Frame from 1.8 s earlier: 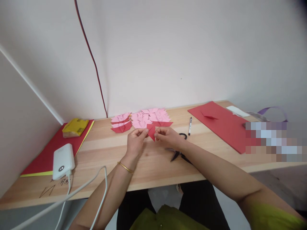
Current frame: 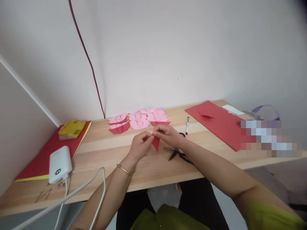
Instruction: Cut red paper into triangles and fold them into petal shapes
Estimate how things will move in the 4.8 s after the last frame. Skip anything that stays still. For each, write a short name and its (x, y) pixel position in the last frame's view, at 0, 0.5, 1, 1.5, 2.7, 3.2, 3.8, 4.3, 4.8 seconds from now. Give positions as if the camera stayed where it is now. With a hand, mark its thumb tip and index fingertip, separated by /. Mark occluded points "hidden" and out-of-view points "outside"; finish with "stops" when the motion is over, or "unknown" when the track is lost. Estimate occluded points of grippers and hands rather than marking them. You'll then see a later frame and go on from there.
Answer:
folded red paper piece: (156, 142) (157, 143) (156, 142) (154, 139) (153, 140) (152, 141) (152, 134) (149, 134) (149, 139)
left hand: (154, 137)/(155, 140) (155, 138)/(157, 140) (154, 137)/(154, 143) (152, 135)/(153, 139) (151, 134)/(150, 136) (151, 134)/(150, 138) (150, 135)/(147, 139) (147, 132)/(146, 133) (148, 133)/(147, 135)
right hand: (154, 133)/(155, 136) (154, 134)/(156, 135) (154, 135)/(155, 136) (154, 133)/(156, 134) (153, 134)/(155, 135) (152, 135)/(153, 136) (152, 134)/(155, 135) (152, 139)/(156, 140) (153, 140)/(153, 141)

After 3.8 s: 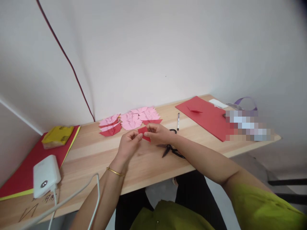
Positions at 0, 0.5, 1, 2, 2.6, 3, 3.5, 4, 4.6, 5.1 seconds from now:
left hand: (143, 134)/(139, 139) (139, 132)/(138, 133) (141, 133)/(140, 135) (144, 134)/(142, 135) (140, 132)/(138, 135) (142, 133)/(141, 134) (139, 131)/(139, 130) (143, 134)/(142, 135) (145, 137)/(145, 139) (145, 136)/(143, 141)
right hand: (145, 134)/(147, 134) (145, 139)/(149, 139) (145, 139)/(147, 140) (144, 133)/(145, 134) (146, 128)/(146, 135) (146, 131)/(145, 132) (147, 130)/(148, 131) (145, 134)/(146, 135) (145, 133)/(146, 135) (146, 131)/(148, 133)

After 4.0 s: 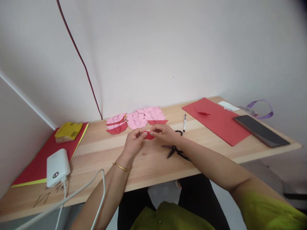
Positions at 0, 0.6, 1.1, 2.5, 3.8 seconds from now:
folded red paper piece: (149, 135) (153, 138) (154, 137) (155, 138) (149, 132)
right hand: (151, 133)/(151, 135) (151, 133)/(152, 134) (152, 130)/(154, 133) (152, 134)/(149, 135) (151, 138)/(146, 133)

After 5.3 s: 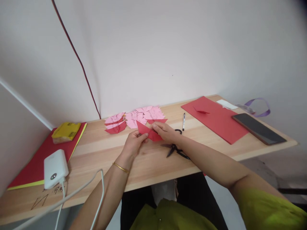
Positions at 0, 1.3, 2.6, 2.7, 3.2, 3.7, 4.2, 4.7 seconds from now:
folded red paper piece: (149, 132) (142, 131) (146, 129) (146, 129) (145, 130) (145, 131) stops
left hand: (149, 134)/(149, 132) (142, 132)/(139, 129) (147, 133)/(141, 129) (147, 134)/(142, 129) (148, 135)/(144, 130) (146, 136)/(145, 133) (147, 137)/(147, 135) (146, 131)/(146, 131)
right hand: (153, 126)/(151, 131) (152, 130)/(149, 129) (149, 134)/(150, 132) (149, 134)/(151, 131) (149, 134)/(151, 132) (149, 137)/(147, 138) (147, 135)/(149, 136) (150, 133)/(150, 134)

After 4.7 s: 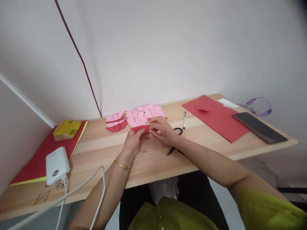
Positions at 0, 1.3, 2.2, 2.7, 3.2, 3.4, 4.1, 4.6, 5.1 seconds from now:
folded red paper piece: (143, 129) (146, 132) (146, 129) (144, 128) (145, 123) (146, 125) (147, 129) stops
left hand: (146, 129)/(147, 129) (149, 130)/(150, 129) (150, 132)/(148, 129) (149, 130)/(146, 127) (147, 128)/(143, 128) (149, 131)/(151, 130) (148, 130)/(149, 130) (150, 134)/(150, 133) (149, 133)/(150, 134)
right hand: (151, 131)/(151, 132) (152, 130)/(153, 133) (153, 129)/(152, 129) (151, 132)/(153, 132) (154, 127)/(153, 130) (156, 127)/(152, 130) (152, 131)/(150, 129) stops

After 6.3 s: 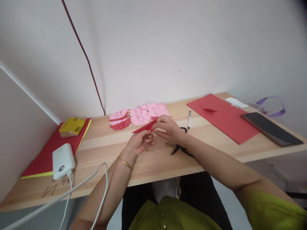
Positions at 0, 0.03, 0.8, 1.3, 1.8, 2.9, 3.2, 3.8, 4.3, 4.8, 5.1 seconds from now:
left hand: (151, 132)/(151, 134) (152, 132)/(151, 134) (150, 126)/(153, 130) (153, 129)/(154, 130) (153, 132)/(152, 133) (159, 135)/(157, 135) (153, 129)/(152, 130) (146, 125)/(151, 132) (159, 135)/(157, 138) (148, 126)/(149, 132) (157, 134)/(156, 133)

